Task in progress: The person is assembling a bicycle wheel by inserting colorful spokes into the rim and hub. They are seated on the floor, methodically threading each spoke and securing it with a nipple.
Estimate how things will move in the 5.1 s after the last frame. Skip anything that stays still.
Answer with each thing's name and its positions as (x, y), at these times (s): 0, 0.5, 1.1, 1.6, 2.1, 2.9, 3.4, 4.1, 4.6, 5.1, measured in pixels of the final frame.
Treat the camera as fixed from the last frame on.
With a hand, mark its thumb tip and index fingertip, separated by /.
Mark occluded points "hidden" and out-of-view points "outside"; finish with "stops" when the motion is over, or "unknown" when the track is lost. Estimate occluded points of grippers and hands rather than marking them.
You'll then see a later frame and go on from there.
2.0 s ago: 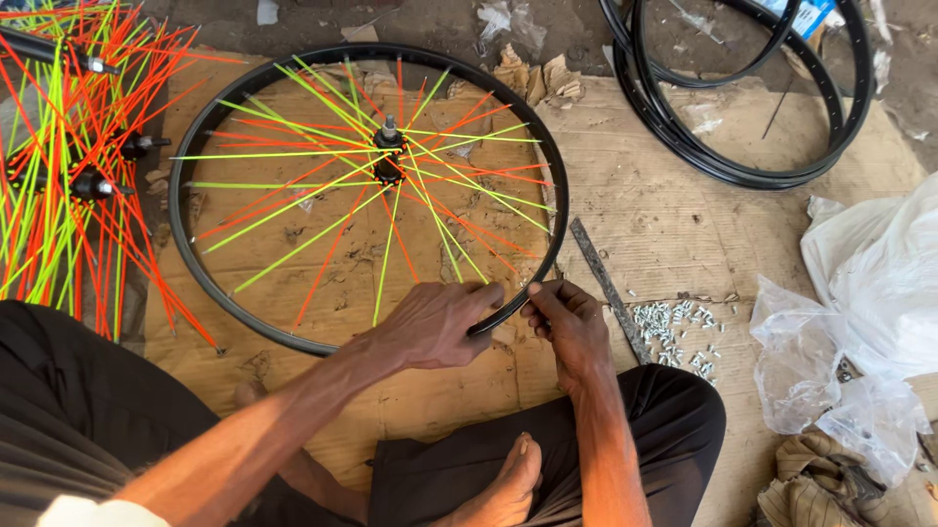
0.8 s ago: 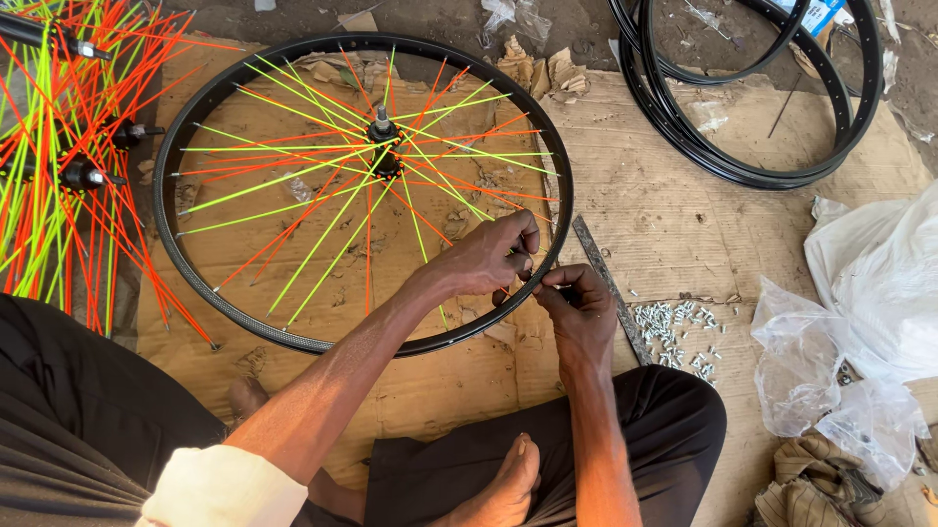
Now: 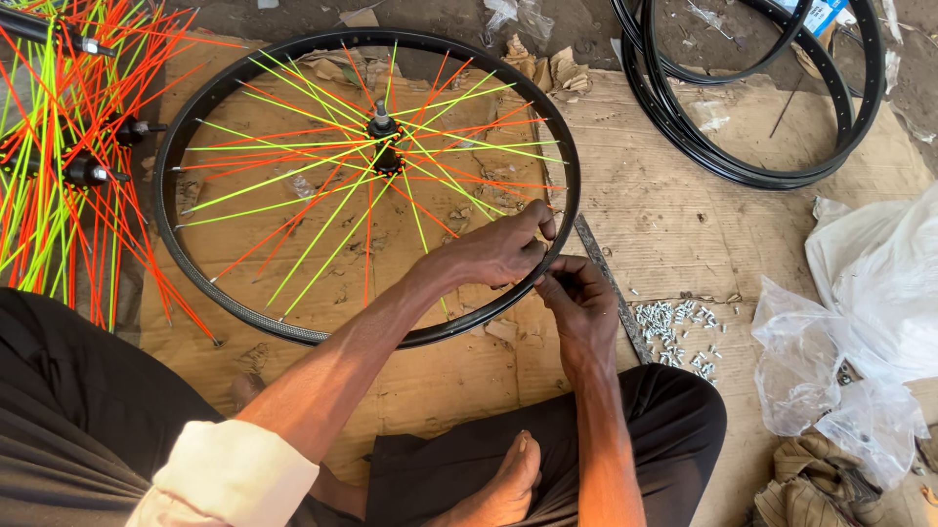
bicycle wheel with orange and green spokes: (369, 184) (367, 186) (364, 186) (369, 188) (369, 188) (365, 181) (368, 177) (366, 171) (377, 208) (371, 207)
left hand: (542, 254)/(544, 234) (543, 260)/(545, 229) (537, 263)/(542, 228) (370, 147)/(363, 120) (364, 162)/(365, 151) (399, 184)/(386, 186) (377, 172)/(385, 171) (352, 98)/(388, 114) (356, 134)/(377, 149) (387, 166)/(385, 172)
right hand: (538, 278)/(543, 271) (539, 278)/(541, 273) (532, 280)/(534, 276) (550, 271)/(539, 278) (521, 275)/(532, 276) (523, 270)/(535, 270) (526, 268)/(537, 268) (525, 264)/(540, 262) (577, 236)/(582, 229) (574, 235)/(576, 230)

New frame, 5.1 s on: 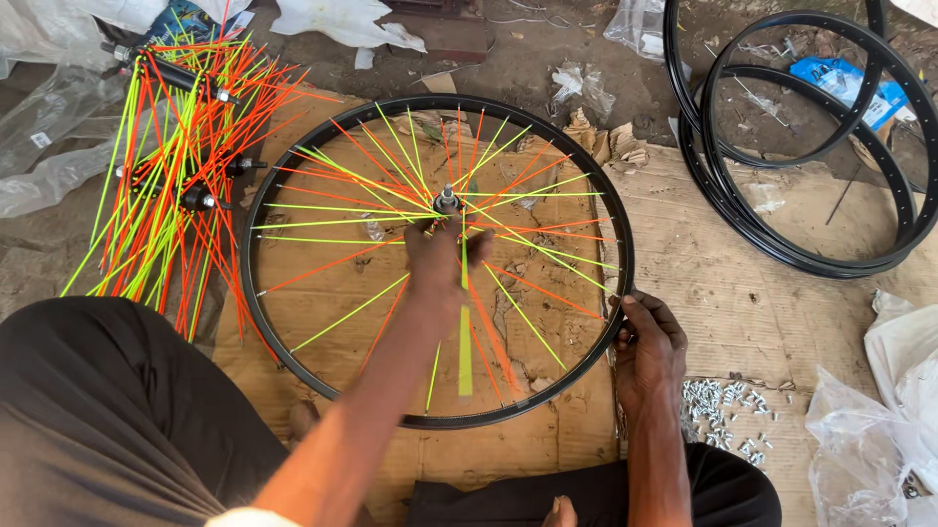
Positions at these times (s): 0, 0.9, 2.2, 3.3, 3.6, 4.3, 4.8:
left hand: (456, 220)/(454, 224) (558, 332)/(564, 313) (593, 315)/(581, 319) (586, 328)/(583, 327) (593, 312)/(600, 294) (590, 309)/(599, 284) (591, 378)/(591, 306)
right hand: (629, 299)/(630, 295) (627, 295)/(630, 290) (614, 338)/(616, 326) (594, 335)/(600, 327) (597, 332)/(603, 323) (595, 335)/(601, 328) (597, 340)/(601, 332)

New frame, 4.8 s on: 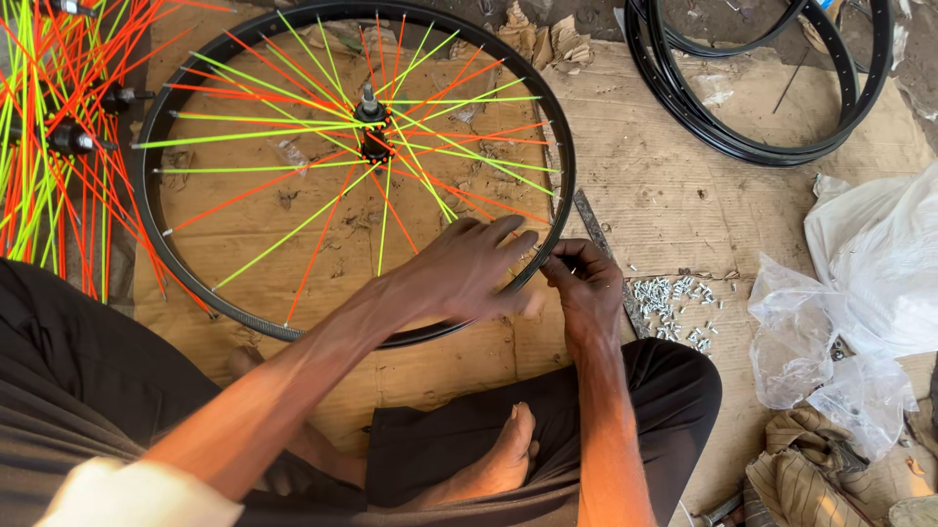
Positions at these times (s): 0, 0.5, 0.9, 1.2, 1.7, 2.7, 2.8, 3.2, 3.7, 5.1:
bicycle wheel with orange and green spokes: (355, 170) (360, 163) (373, 156) (375, 162) (374, 161) (373, 159) (369, 160) (370, 162) (369, 161) (379, 145)
left hand: (536, 298)/(533, 224) (530, 265)/(510, 262) (540, 234)/(543, 228) (527, 227)/(540, 225) (527, 231)/(541, 223) (536, 236)/(543, 223) (541, 248)/(543, 223) (541, 240)/(545, 216) (536, 233)/(543, 208) (359, 94)/(368, 66)
right hand: (543, 259)/(547, 251) (570, 260)/(572, 241) (569, 241)/(568, 245) (572, 244)/(571, 241) (546, 256)/(557, 252) (543, 257)/(555, 248) (540, 257)/(551, 248) (543, 259)/(543, 252) (538, 261)/(542, 257) (553, 226)/(566, 222)

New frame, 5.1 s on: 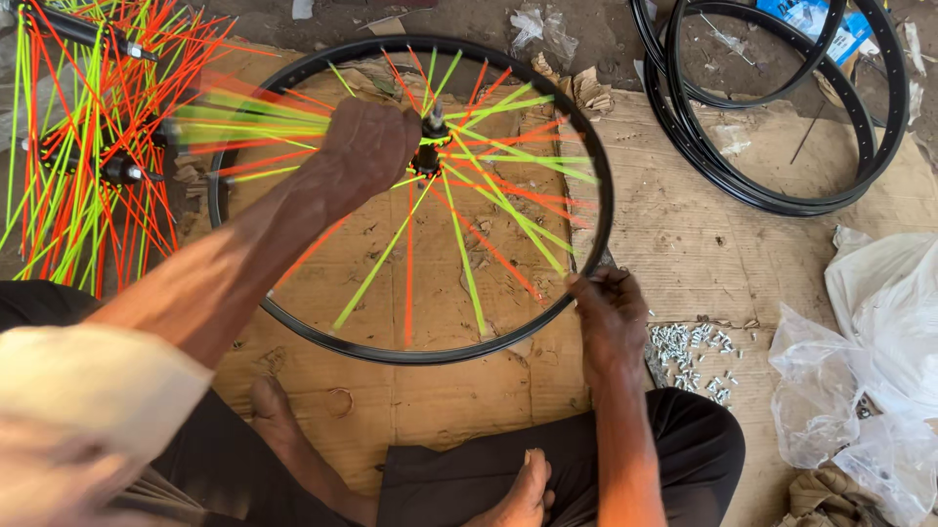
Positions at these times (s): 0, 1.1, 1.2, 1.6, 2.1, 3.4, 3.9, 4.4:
bicycle wheel with orange and green spokes: (412, 195) (421, 208) (423, 204) (432, 199) (386, 196) (386, 196) (389, 203) (387, 206)
left hand: (395, 147)/(404, 122) (423, 189)/(428, 132) (424, 191)/(432, 126) (428, 164)/(394, 130) (349, 187)/(381, 147) (447, 203)/(443, 188) (495, 228)/(451, 216) (519, 301)/(532, 298)
right hand: (579, 275)/(592, 271) (585, 272)/(585, 253) (583, 269)/(584, 250) (629, 205)/(621, 206) (583, 217)/(582, 208) (572, 225)/(574, 214) (580, 227)/(579, 216) (593, 231)/(576, 220)

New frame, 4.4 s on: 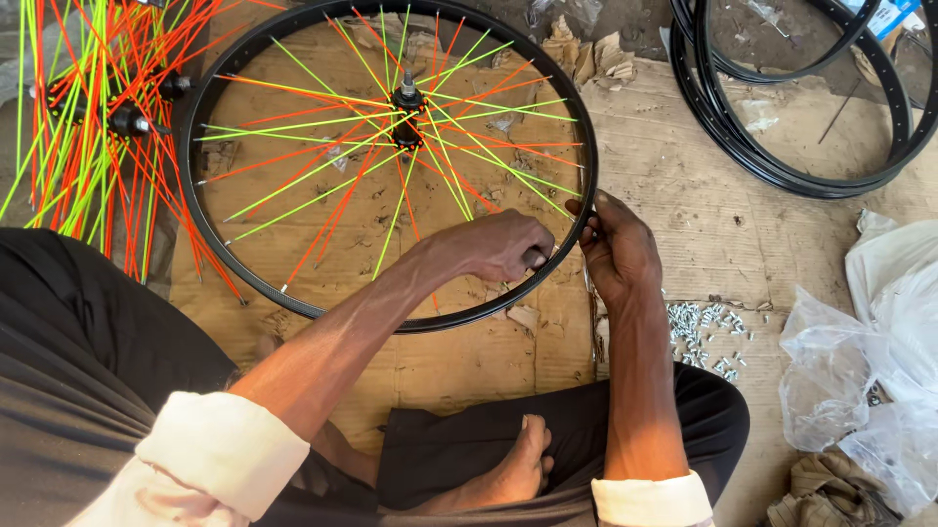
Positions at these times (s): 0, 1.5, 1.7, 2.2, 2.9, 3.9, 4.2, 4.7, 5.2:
bicycle wheel with orange and green spokes: (390, 161) (387, 151) (389, 147) (387, 150) (389, 147) (392, 147) (389, 146) (392, 147) (381, 140)
left hand: (521, 265)/(534, 264) (547, 233)/(543, 210) (544, 232)/(540, 209) (543, 238)/(538, 213) (555, 224)/(556, 209) (552, 230)/(568, 200) (547, 233)/(564, 200) (500, 308)/(498, 237) (534, 259)/(512, 254)
right hand: (602, 196)/(586, 185) (558, 256)/(569, 250) (555, 257)/(563, 254) (552, 259)/(566, 251) (550, 249)/(557, 237) (552, 251)/(559, 245) (548, 253)/(554, 249) (551, 256)/(558, 250) (673, 305)/(694, 287)

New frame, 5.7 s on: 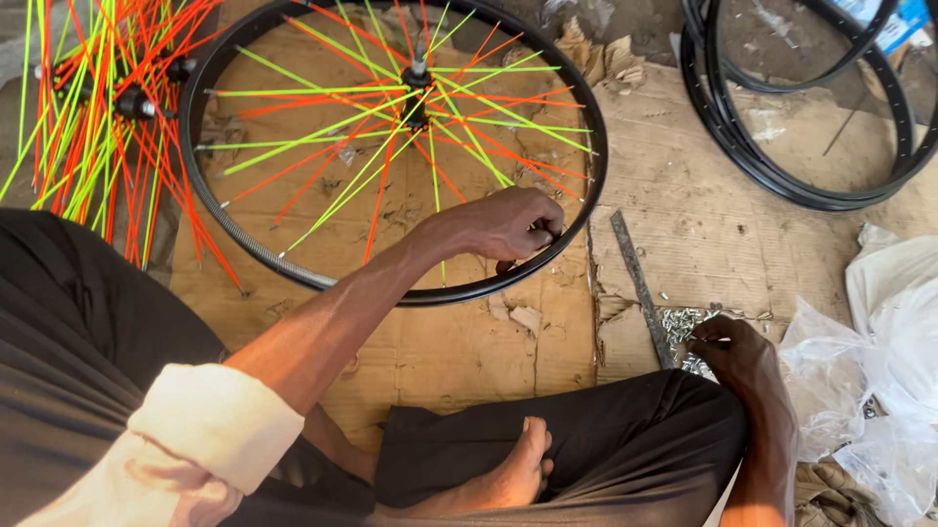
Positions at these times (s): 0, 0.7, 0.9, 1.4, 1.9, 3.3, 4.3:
handful of silver spoke nipples: (706, 341) (607, 295) (576, 295) (581, 283) (587, 271) stops
left hand: (541, 239)/(545, 236) (544, 233)/(551, 222) (540, 230)/(550, 222) (540, 233)/(549, 222) (537, 229)/(542, 217) (551, 231)/(559, 206) (555, 222)/(526, 222)
right hand: (696, 344)/(704, 333) (614, 268)/(608, 257) (579, 263)/(571, 254) (558, 258)/(566, 252) (550, 254)/(555, 252) (553, 247)/(555, 243) (554, 251)/(557, 244)

